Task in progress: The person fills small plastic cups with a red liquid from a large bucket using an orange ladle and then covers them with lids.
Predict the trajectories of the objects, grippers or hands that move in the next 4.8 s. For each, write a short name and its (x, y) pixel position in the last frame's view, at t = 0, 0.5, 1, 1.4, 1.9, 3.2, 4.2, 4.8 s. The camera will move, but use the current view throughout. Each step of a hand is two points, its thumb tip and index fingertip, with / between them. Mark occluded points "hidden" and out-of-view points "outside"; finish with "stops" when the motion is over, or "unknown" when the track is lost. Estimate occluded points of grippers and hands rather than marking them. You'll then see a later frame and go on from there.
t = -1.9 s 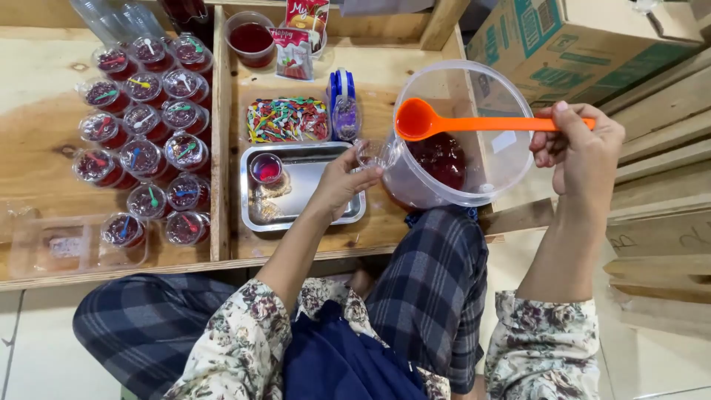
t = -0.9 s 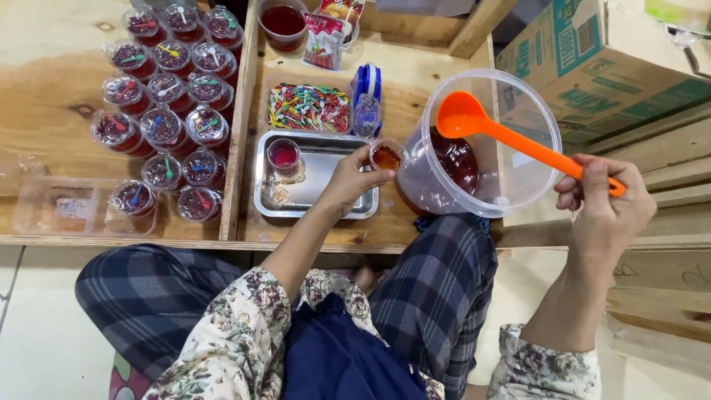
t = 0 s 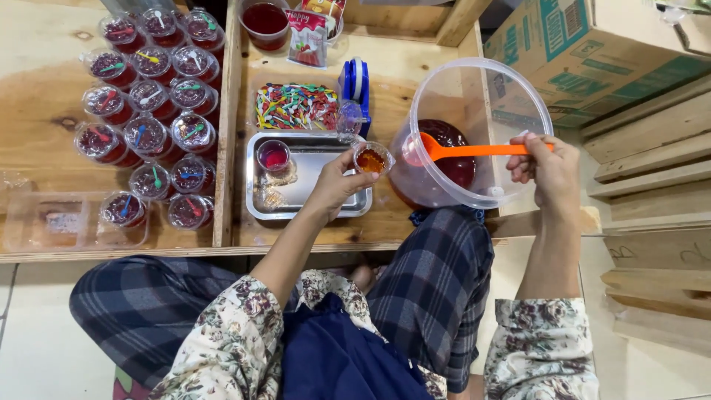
orange ladle: (467, 150) (492, 142) (449, 149) (432, 154) (426, 160) (470, 157) (358, 175) (355, 167)
small clear cup with hinged lid: (371, 160) (382, 156) (371, 157) (365, 155) (362, 156) (340, 167) (324, 180) (352, 198)
left hand: (381, 177)/(364, 145) (387, 177)/(384, 146) (378, 178)/(371, 143) (374, 176)/(363, 141) (375, 172)/(360, 142) (352, 182)/(335, 152) (330, 197)/(319, 166) (354, 216)/(351, 181)
right hand: (533, 133)/(517, 139) (596, 130)/(575, 133) (532, 139)/(512, 142) (516, 145)/(499, 147) (510, 149)/(491, 152) (521, 194)/(511, 183) (396, 219)/(388, 203) (361, 153)/(351, 143)

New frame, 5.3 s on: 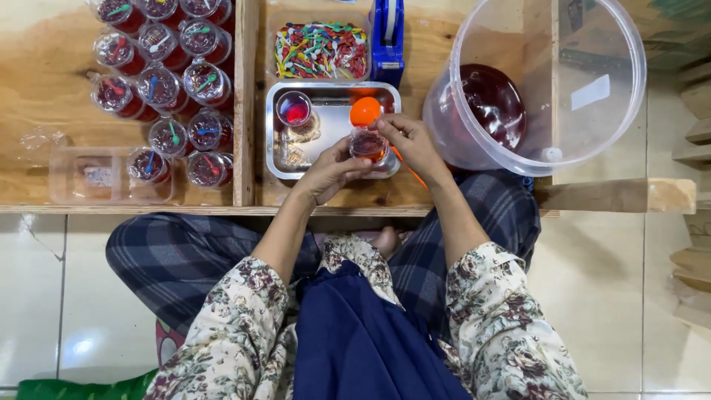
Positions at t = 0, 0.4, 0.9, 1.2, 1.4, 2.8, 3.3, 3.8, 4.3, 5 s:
small clear cup with hinged lid: (369, 146) (366, 139) (365, 141) (369, 144) (370, 145) (378, 158) (383, 160) (384, 159) (378, 154) (381, 159)
left hand: (369, 164)/(366, 135) (365, 151)/(362, 129) (361, 150)/(357, 127) (367, 153)/(359, 128) (369, 155)/(360, 130) (377, 162)/(367, 135) (382, 162)/(372, 135) (386, 165)/(375, 138) (380, 158)/(370, 135) (372, 143)/(371, 139)
right hand: (378, 124)/(374, 129) (375, 130)/(371, 130) (371, 141)/(371, 125) (370, 141)/(369, 133) (371, 143)/(371, 135) (377, 141)/(381, 138) (379, 141)/(385, 139) (380, 137)/(389, 141) (375, 139)/(380, 135) (380, 147)/(388, 139)

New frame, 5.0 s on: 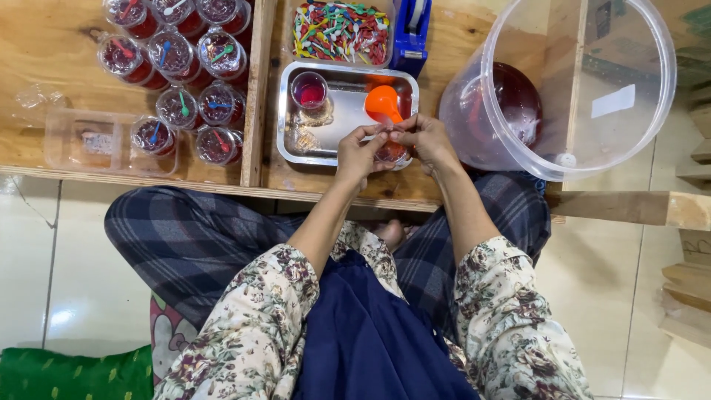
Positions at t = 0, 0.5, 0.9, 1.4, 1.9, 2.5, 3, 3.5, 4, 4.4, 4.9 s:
small clear cup with hinged lid: (390, 148) (391, 137) (383, 133) (363, 133) (338, 133) (335, 136) (333, 136) (334, 133) (342, 135) (345, 133) (330, 138)
tiny red plastic spoon: hidden hidden hidden hidden hidden hidden hidden (348, 96) (343, 131) (347, 130) (332, 134)
left hand: (383, 130)/(382, 125) (389, 131)/(379, 117) (381, 135)/(368, 116) (364, 137)/(352, 116) (339, 136)/(325, 116) (335, 138)/(321, 120) (335, 140)/(321, 122) (337, 137)/(322, 117) (343, 137)/(329, 118) (347, 137)/(336, 113) (331, 147)/(322, 120)
right hand: (391, 134)/(399, 128) (395, 123)/(402, 118) (384, 133)/(393, 119) (381, 119)/(385, 110) (361, 80)/(351, 66) (362, 89)/(356, 76) (366, 77)/(353, 67) (355, 104)/(348, 95) (353, 137)/(349, 128) (361, 128)/(358, 112) (348, 135)/(345, 121)

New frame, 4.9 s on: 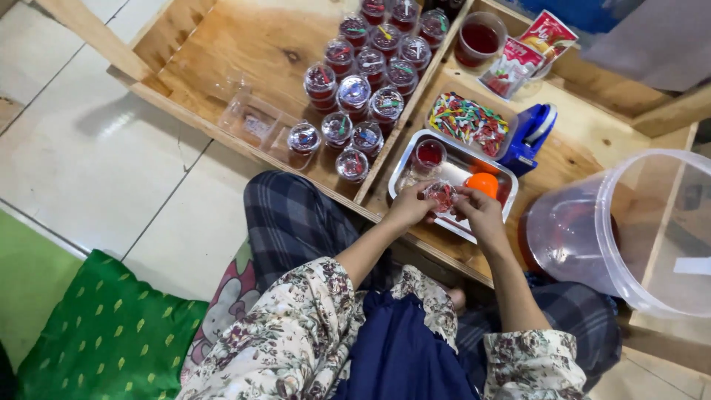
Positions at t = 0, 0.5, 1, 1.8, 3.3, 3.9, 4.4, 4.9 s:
small clear cup with hinged lid: (440, 198) (381, 167) (302, 143) (286, 148) stops
small clear cup with hinged lid: (413, 190) (413, 190) (413, 190) (413, 190) (417, 195) (446, 202) (472, 214) (480, 213)
tiny red plastic spoon: (441, 196) (381, 165) (300, 139) (287, 146) stops
left hand: (436, 205)/(436, 182) (370, 169)/(366, 156) (284, 147)/(281, 132) (267, 136)/(269, 137) (384, 150)/(397, 141) (446, 191)/(438, 189) (489, 204)/(463, 206) (482, 205)/(475, 205)
right hand: (457, 201)/(457, 190) (396, 169)/(396, 156) (329, 163)/(314, 142) (310, 178)/(305, 157) (430, 197)/(432, 186) (466, 203)/(463, 201) (492, 223)/(488, 216) (496, 224)/(489, 224)

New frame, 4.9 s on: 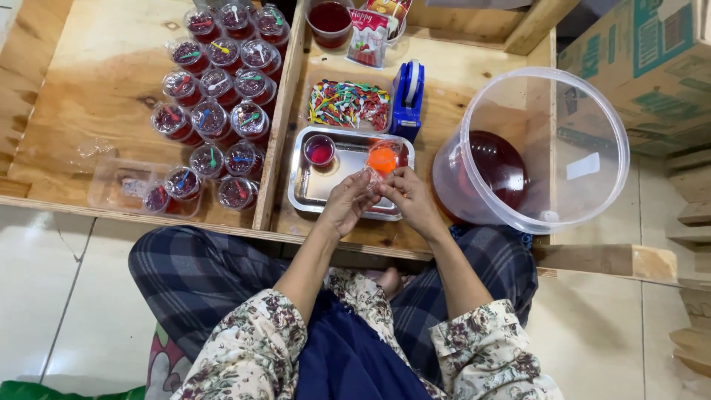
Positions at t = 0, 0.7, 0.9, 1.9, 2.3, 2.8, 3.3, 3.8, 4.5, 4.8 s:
orange ladle: (386, 167) (386, 167) (386, 167) (386, 167) (386, 167) (386, 167) (386, 167) (386, 167) (391, 175) (439, 147)
small clear cup with hinged lid: (373, 181) (358, 172) (362, 172) (362, 185) (355, 190) (366, 208) (361, 216) (360, 208) (346, 208) (354, 210)
left hand: (366, 174)/(367, 175) (373, 187)/(355, 150) (377, 192)/(360, 154) (374, 200)/(363, 162) (346, 182)/(351, 170) (357, 194)/(363, 174) (368, 197)/(365, 186) (364, 195)/(364, 188) (327, 181)/(346, 196) (333, 180)/(353, 195)
right hand: (383, 188)/(378, 189) (370, 190)/(362, 181) (378, 177)/(365, 175) (364, 193)/(355, 181) (381, 178)/(380, 172) (384, 170)/(383, 162) (371, 175)/(371, 171) (381, 160)/(381, 158) (402, 193)/(406, 181) (458, 189)/(464, 163)

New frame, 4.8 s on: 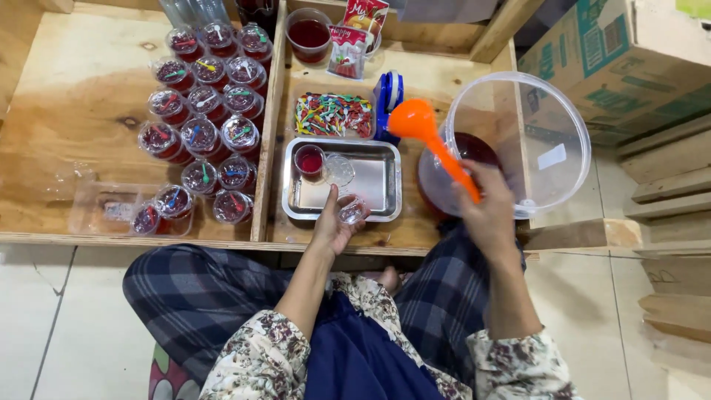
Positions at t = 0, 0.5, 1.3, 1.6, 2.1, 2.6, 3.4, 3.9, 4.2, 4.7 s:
orange ladle: (439, 148) (375, 182) (349, 212) (349, 212) (349, 212) (349, 212) (430, 144) (461, 185) (455, 141) (457, 172)
small clear cup with hinged lid: (352, 212) (355, 208) (339, 209) (341, 208) (345, 206) (344, 207) (365, 195) (363, 196) stops
left hand: (330, 184)/(350, 197) (334, 181)/(357, 189) (321, 184)/(339, 193) (324, 182)/(342, 191) (329, 181)/(347, 190) (329, 181)/(346, 192) (349, 165)/(367, 175) (348, 167)/(363, 179) stops
right hand: (457, 186)/(462, 162) (388, 218)/(389, 190) (400, 167)/(397, 160) (409, 199)/(410, 198) (410, 232)/(401, 226) (414, 225)/(408, 216) (446, 195)/(456, 170) (471, 184)/(477, 186) (472, 142)/(471, 143) (463, 170)/(468, 167)

